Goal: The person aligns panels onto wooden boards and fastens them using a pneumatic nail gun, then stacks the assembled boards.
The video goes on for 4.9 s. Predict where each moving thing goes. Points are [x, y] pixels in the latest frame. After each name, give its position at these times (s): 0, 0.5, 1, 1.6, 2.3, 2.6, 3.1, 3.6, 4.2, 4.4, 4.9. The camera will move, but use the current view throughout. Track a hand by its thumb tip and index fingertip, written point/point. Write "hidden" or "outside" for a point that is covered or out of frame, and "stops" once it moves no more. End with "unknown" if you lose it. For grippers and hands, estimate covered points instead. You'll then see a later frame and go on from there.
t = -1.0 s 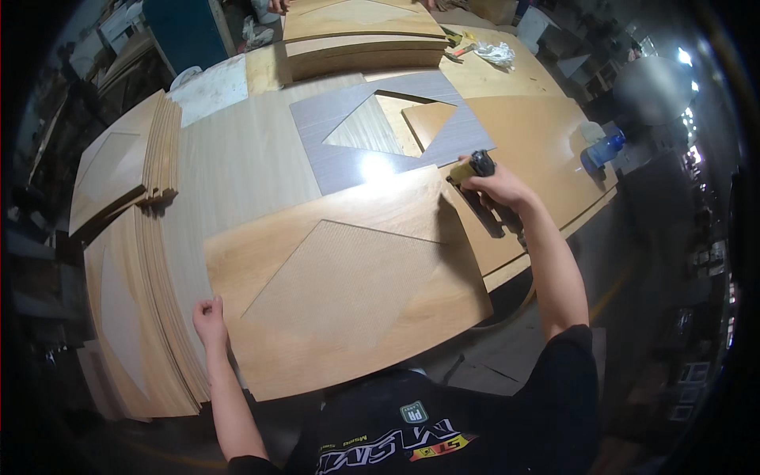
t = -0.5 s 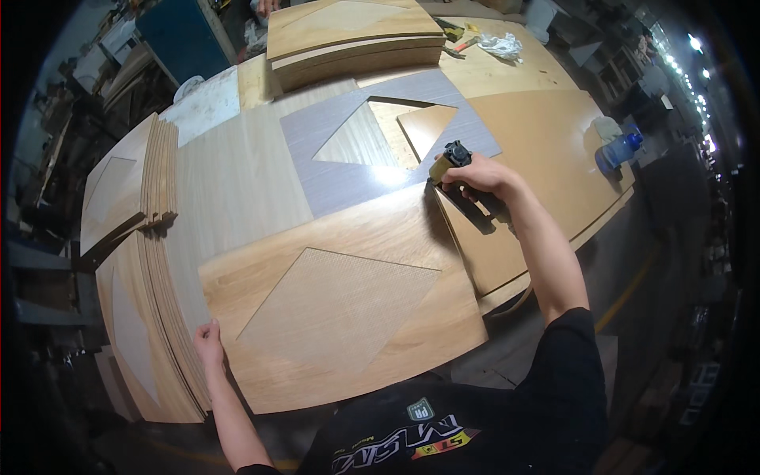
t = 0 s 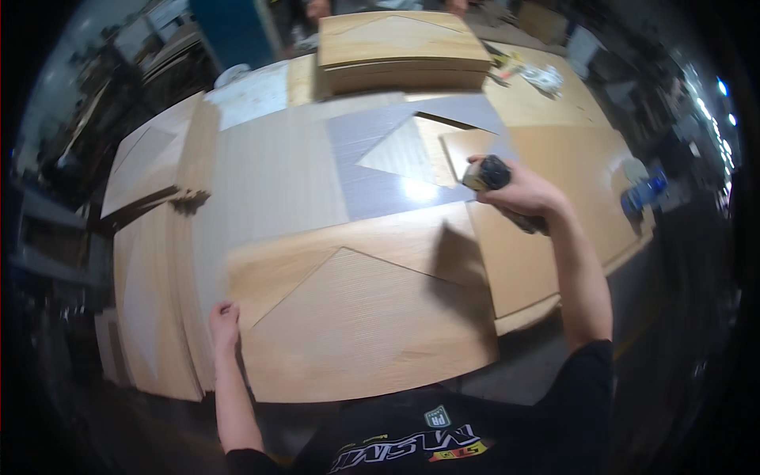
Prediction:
pneumatic nail gun: [494, 185] [77, 268] [182, 255] [205, 255] [238, 262] hidden hidden hidden [509, 281] stops
wooden board with diamond-cutout panel: [356, 313] [356, 313] [356, 313] [356, 313] [356, 313] [350, 304] [356, 303] [390, 317] [318, 351] [212, 367] [149, 356]
left hand: [237, 305]/[234, 305] [258, 297]/[257, 301] [259, 293]/[261, 297] [262, 294]/[260, 300] [258, 296]/[260, 296] [276, 346]/[268, 339] [270, 345]/[266, 349] [312, 393]/[309, 390] [252, 426]/[263, 421] [210, 450]/[212, 439] [173, 415]/[183, 410]
right hand: [481, 202]/[473, 167] [221, 227]/[199, 167] [217, 246]/[218, 229] [242, 243]/[241, 228] [288, 255]/[278, 221] [443, 211]/[441, 198] [486, 271]/[491, 268] [515, 336]/[538, 320] [418, 380]/[411, 354] [302, 361]/[298, 348] [180, 328]/[187, 311]

